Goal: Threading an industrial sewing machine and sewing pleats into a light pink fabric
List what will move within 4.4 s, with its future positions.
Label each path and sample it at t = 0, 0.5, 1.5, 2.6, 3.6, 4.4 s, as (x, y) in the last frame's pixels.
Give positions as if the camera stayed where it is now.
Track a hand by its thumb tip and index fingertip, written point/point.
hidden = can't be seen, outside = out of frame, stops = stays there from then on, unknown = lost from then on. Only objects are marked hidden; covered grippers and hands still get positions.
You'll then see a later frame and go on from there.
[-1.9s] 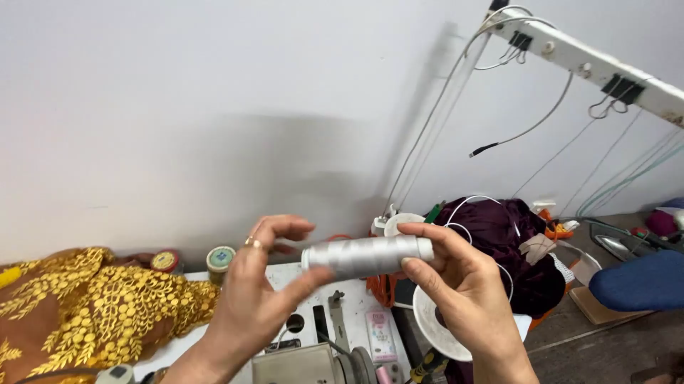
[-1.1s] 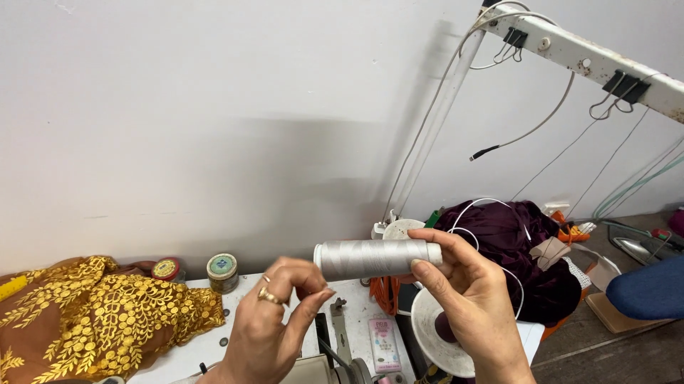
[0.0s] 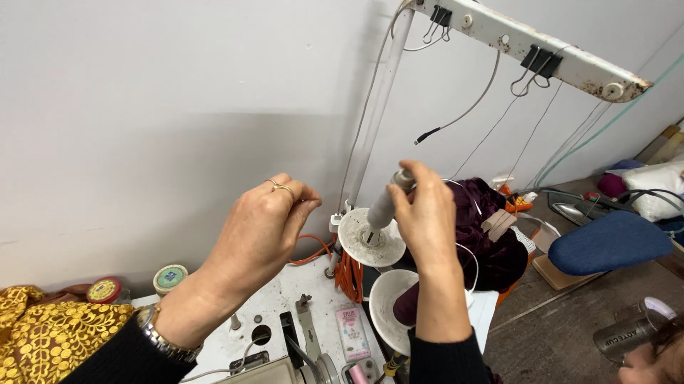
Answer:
silver-grey thread spool: (389, 201) (378, 220) (379, 213) stops
thin silver-grey thread strand: hidden hidden (436, 115) (518, 13) (511, 8) (504, 9)
left hand: (313, 203)/(314, 206) (317, 208)/(323, 207) (446, 114)/(439, 104) outside outside outside/(486, 3)
right hand: (391, 187)/(403, 164) (384, 226)/(392, 187) (434, 124)/(434, 114) (515, 38)/(511, 39) (524, 21)/(519, 22) (512, 20)/(507, 26)

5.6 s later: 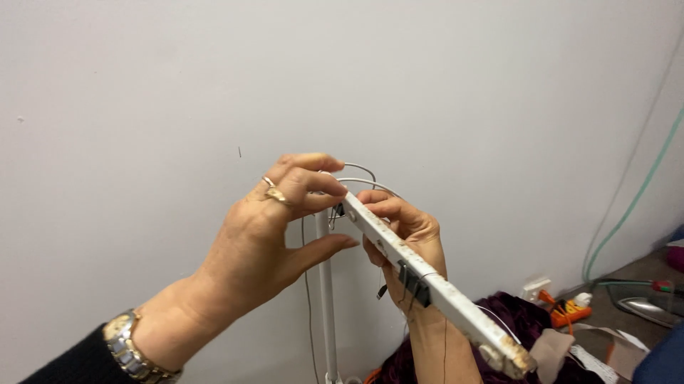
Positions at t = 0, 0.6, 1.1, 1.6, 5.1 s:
left hand: (350, 240)/(338, 193) (339, 215)/(338, 201) (316, 234)/(307, 245) outside unknown
right hand: (367, 220)/(363, 216) (363, 224)/(360, 223) (375, 229)/(358, 208) outside unknown

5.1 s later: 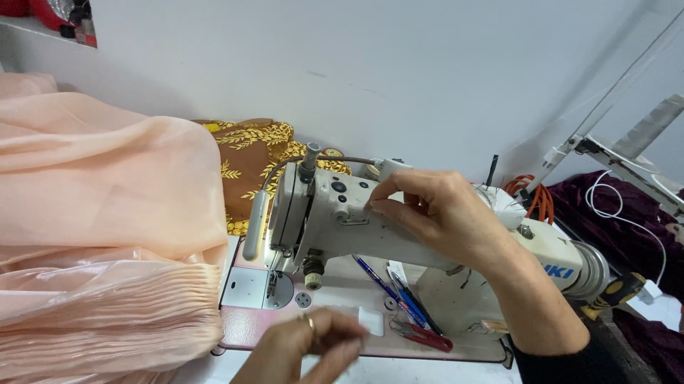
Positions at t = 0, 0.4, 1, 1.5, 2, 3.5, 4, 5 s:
thin silver-grey thread strand: (367, 209) (372, 219) (371, 222) (356, 248) (355, 231) (333, 241) (353, 258) outside
left hand: (361, 324)/(372, 309) (376, 243)/(375, 230) (375, 231)/(373, 228) (357, 255)/(373, 250) (349, 248)/(363, 253) (334, 244)/(348, 252) (314, 325)/(320, 347) (325, 309)/(382, 308)
right hand: (376, 206)/(373, 208) (383, 202)/(379, 205) (373, 208)/(373, 213) (366, 269)/(341, 244) (358, 216)/(355, 219) (341, 237)/(332, 234) (398, 298)/(395, 298) outside

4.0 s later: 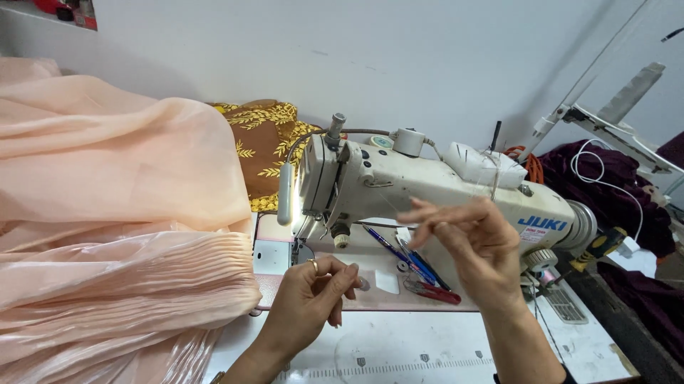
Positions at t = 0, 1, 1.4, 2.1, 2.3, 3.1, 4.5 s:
thin silver-grey thread strand: (389, 205) (392, 356) hidden hidden hidden hidden (326, 232)
left hand: (353, 268)/(358, 287) (365, 251)/(416, 244) (380, 198)/(364, 201) (365, 189)/(362, 194) (357, 188)/(359, 197) (453, 214)/(417, 242) (318, 253)/(316, 255)
right hand: (435, 228)/(436, 226) (394, 361)/(403, 371) (365, 309)/(384, 313) (328, 286)/(327, 289) (325, 286)/(322, 291) (565, 237)/(566, 277) (366, 232)/(372, 244)

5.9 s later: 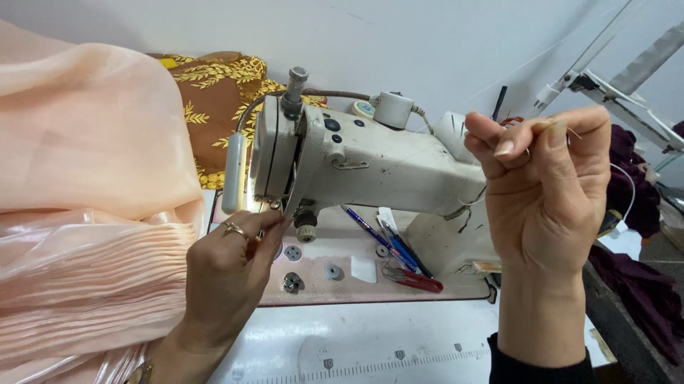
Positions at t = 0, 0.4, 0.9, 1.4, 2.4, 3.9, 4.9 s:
thin silver-grey thread strand: (570, 131) (543, 65) (431, 171) (342, 255) (315, 187) (295, 167) hidden
left hand: (284, 228)/(282, 217) (287, 220)/(283, 217) (279, 240)/(275, 235) (331, 275)/(331, 249) (272, 157)/(265, 169) (255, 164)/(263, 169) (275, 166)/(270, 175)
right hand: (553, 131)/(548, 137) (520, 65)/(521, 71) (560, 255)/(545, 254) (349, 265)/(357, 279) (345, 210)/(345, 204) (311, 182)/(312, 178) (314, 185)/(315, 185)

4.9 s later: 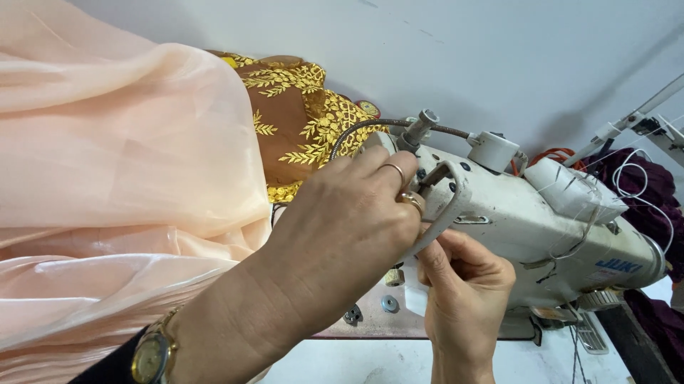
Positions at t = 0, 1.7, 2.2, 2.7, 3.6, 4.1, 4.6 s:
thin silver-grey thread strand: hidden (385, 282) (359, 248) (375, 262) (382, 337) outside outside
left hand: (397, 216)/(391, 226) (378, 307)/(388, 298) (356, 255)/(337, 287) (371, 265)/(342, 300) (351, 338)/(371, 320) outside outside

